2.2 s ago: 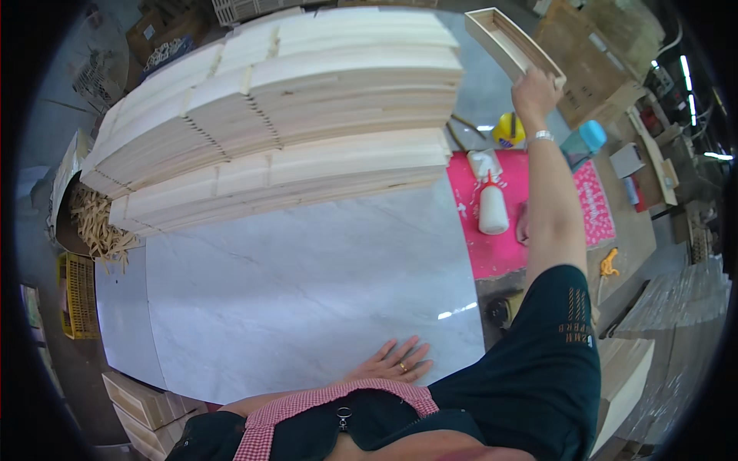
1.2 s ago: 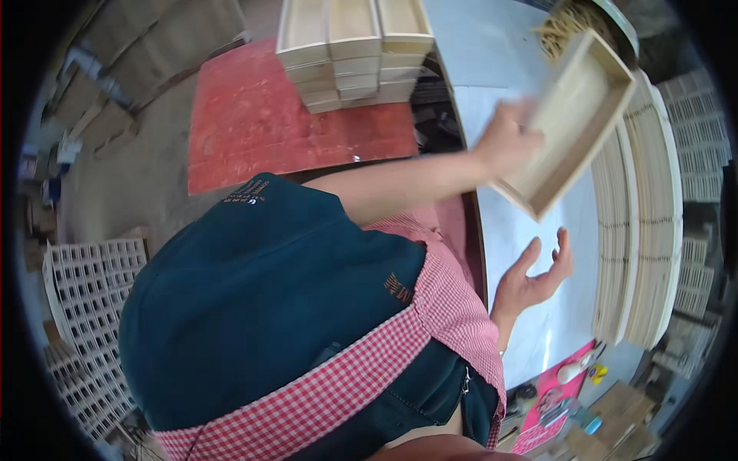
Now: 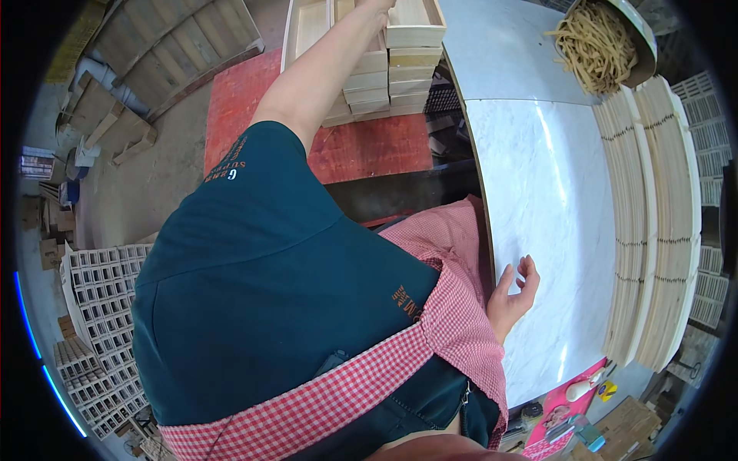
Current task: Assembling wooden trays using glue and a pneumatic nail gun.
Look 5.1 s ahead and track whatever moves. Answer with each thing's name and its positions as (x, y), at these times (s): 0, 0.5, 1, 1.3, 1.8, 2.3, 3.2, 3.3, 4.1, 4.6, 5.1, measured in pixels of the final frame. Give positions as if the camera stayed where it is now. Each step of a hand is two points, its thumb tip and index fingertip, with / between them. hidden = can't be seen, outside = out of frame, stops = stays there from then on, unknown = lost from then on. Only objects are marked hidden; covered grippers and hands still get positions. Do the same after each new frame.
wooden tray: (415, 14) outside stops
wooden tray: (307, 29) (307, 29) (302, 37) (260, 32) (339, 23) (491, 80) (574, 203) (572, 204) (574, 292) (578, 257) (564, 257)
left hand: (446, 25)/(437, 18) outside (278, 39)/(269, 42) (270, 50)/(271, 54) (329, 26)/(343, 26) (502, 48)/(535, 68) (583, 205)/(588, 226) (580, 211)/(586, 230) (575, 303)/(577, 298) (569, 240)/(568, 243) (554, 231)/(549, 237)
right hand: (509, 268)/(527, 257) (505, 268)/(520, 257) (502, 265)/(516, 254) (498, 265)/(511, 253) (499, 272)/(512, 260) (500, 284)/(517, 273) (513, 299)/(532, 291) (513, 299)/(532, 292) (575, 311)/(587, 306) (608, 372)/(618, 381) (604, 382)/(600, 395)

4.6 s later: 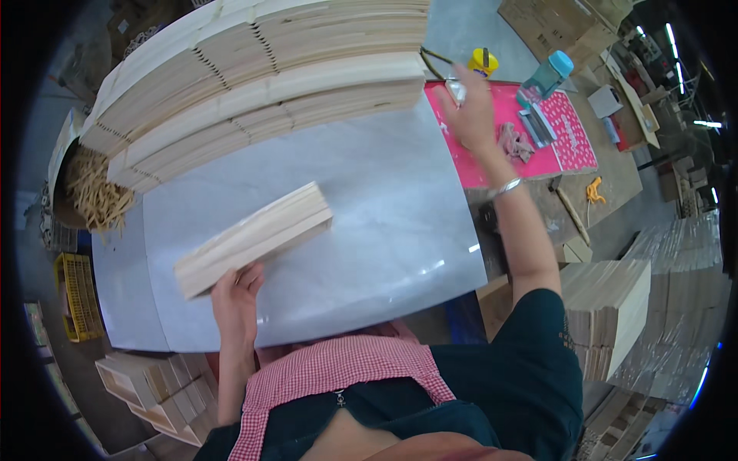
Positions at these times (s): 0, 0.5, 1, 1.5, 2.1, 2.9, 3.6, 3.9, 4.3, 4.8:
yellow putty jar: (482, 66) (484, 71) (444, 161) (399, 267) (407, 261) (405, 265) (403, 271) (404, 272) (404, 273) (389, 288)
yellow jar lid: (485, 59) (485, 61) (439, 156) (399, 263) (451, 225) (445, 239) stops
dark metal scraper blade: (485, 58) (489, 56) (464, 119) (401, 254) (414, 254) (431, 254) (416, 268) (417, 266) (416, 264) (428, 257)
left hand: (232, 270)/(242, 257) (230, 288)/(246, 273) (334, 315)/(335, 285) (404, 276)/(393, 240) (415, 276)/(396, 235) stops
right hand: (437, 95)/(451, 73) (473, 64)/(492, 64) (435, 170)/(447, 133) (394, 275)/(409, 237) (459, 218)/(460, 223) (452, 254)/(450, 251) (431, 262)/(428, 258) (430, 261)/(426, 258) (432, 262)/(427, 258) (442, 261)/(432, 253)

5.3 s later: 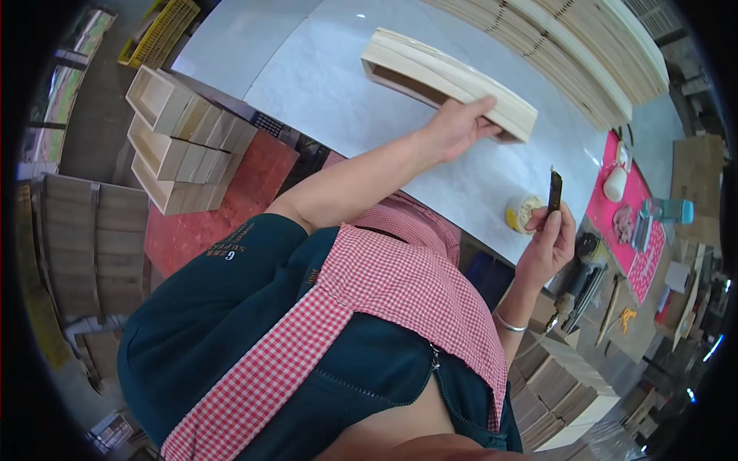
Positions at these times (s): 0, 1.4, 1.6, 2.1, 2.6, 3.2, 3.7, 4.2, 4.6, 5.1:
wooden tray: (447, 85) (383, 120) (383, 120) (384, 120) (384, 119) (384, 119) (384, 119) (383, 119) hidden hidden
dark metal scraper blade: (555, 192) (474, 80) (474, 83) (476, 78) (467, 86) (484, 83) (496, 75) (473, 80) (467, 83) (490, 81)
left hand: (490, 99)/(495, 97) (364, 120)/(368, 126) stops
right hand: (555, 216)/(554, 197) (488, 103)/(479, 82) (488, 105)/(478, 83) (490, 101)/(482, 81) (480, 107)/(470, 88) (498, 93)/(490, 82) (506, 92)/(496, 77) (485, 104)/(475, 84) (480, 108)/(468, 89) (498, 98)/(490, 83)

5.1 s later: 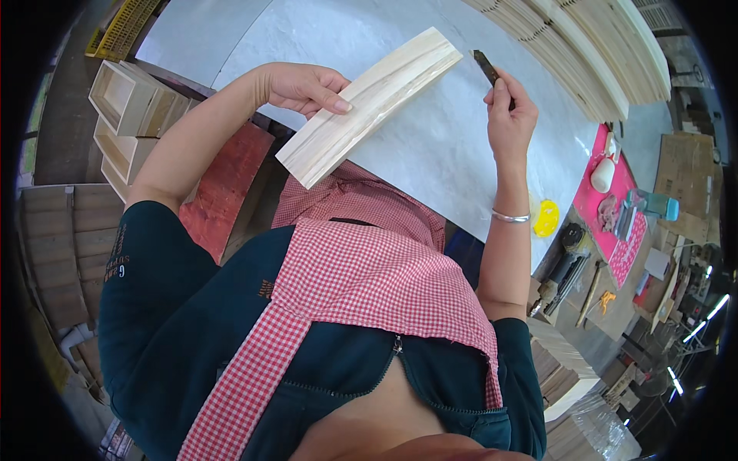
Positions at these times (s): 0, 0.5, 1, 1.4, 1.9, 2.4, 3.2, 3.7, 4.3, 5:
wooden tray: hidden hidden (368, 106) (366, 107) (334, 57) (370, 87) (362, 80) stops
yellow jar lid: (545, 218) (545, 218) (545, 218) (545, 218) (545, 218) (545, 218) (562, 197) (521, 208) (520, 212) (511, 201)
dark metal scraper blade: (487, 68) (485, 63) (454, 68) (444, 78) (539, 223) (555, 241) (557, 266) (551, 244) (546, 218) (522, 197)
right hand: (494, 87)/(487, 71) (496, 81)/(487, 66) (478, 97)/(467, 75) (472, 109)/(464, 86) (534, 236)/(544, 223) (546, 253)/(546, 244) (546, 279)/(545, 269) (542, 258)/(541, 248) (541, 232)/(541, 225) (497, 206)/(539, 195)

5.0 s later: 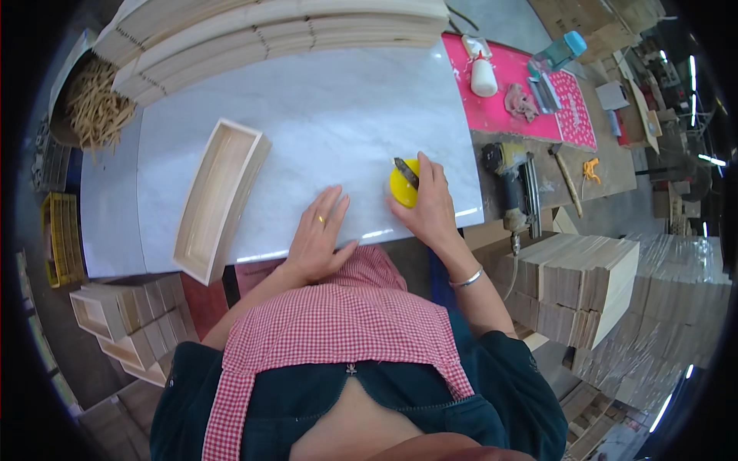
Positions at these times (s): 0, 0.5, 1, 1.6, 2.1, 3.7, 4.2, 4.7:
wooden tray: (220, 198) (220, 198) (220, 198) (210, 198) (110, 293) (111, 354) stops
yellow putty jar: (406, 188) (507, 45) (540, 28) (494, 27) stops
yellow jar lid: (406, 182) (510, 39) (539, 22) (498, 22) stops
dark metal scraper blade: (407, 173) (512, 31) (506, 26) (498, 19) stops
left hand: (353, 241)/(348, 199) (365, 240)/(358, 205) (364, 230)/(365, 201) (216, 184)/(202, 169) (111, 340)/(114, 333) (118, 280)/(123, 271) (215, 138)/(218, 132) (225, 172)/(226, 163)
right hand: (397, 196)/(426, 155) (494, 45)/(513, 40) (509, 37)/(521, 45) (398, 117)/(404, 144) (317, 171)/(332, 186) (453, 20)/(462, 6) (419, 18)/outside (442, 16)/(448, 17)

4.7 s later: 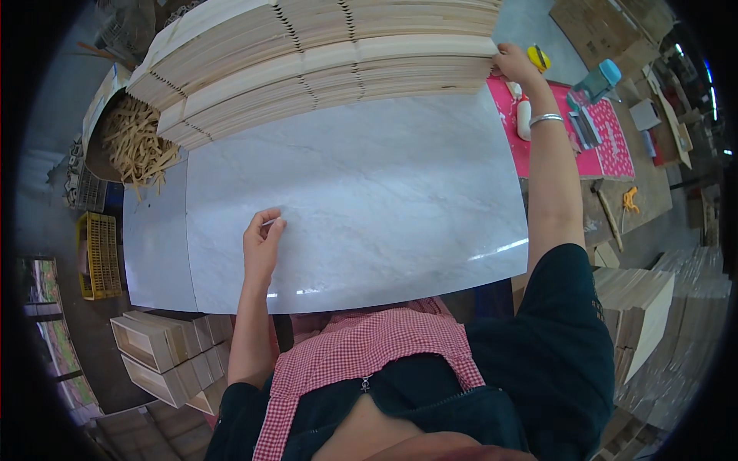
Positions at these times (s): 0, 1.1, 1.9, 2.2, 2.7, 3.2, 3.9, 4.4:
bundle of grooved wooden strips: (329, 58) (311, 79) (336, 190) stops
grooved wooden strip: hidden hidden (305, 75) (312, 71) (314, 71) (323, 148) (338, 157) (335, 165)
pneumatic nail gun: (544, 226) (544, 226) (544, 226) (544, 226) (544, 226) (544, 226) (558, 226) (566, 217)
left hand: (280, 224)/(280, 214) (263, 91)/(275, 99) (281, 212)/(295, 222) (271, 225)/(286, 234) (247, 97)/(258, 102) (237, 186)/(244, 182) (277, 228)/(266, 204) (265, 217)/(263, 195)
right hand: (486, 57)/(491, 57) (512, 66)/(513, 89) (492, 71)/(501, 74) (479, 56)/(487, 59) (479, 74)/(484, 64) (502, 149)/(504, 134) (549, 236)/(562, 227) (565, 160)/(576, 149)

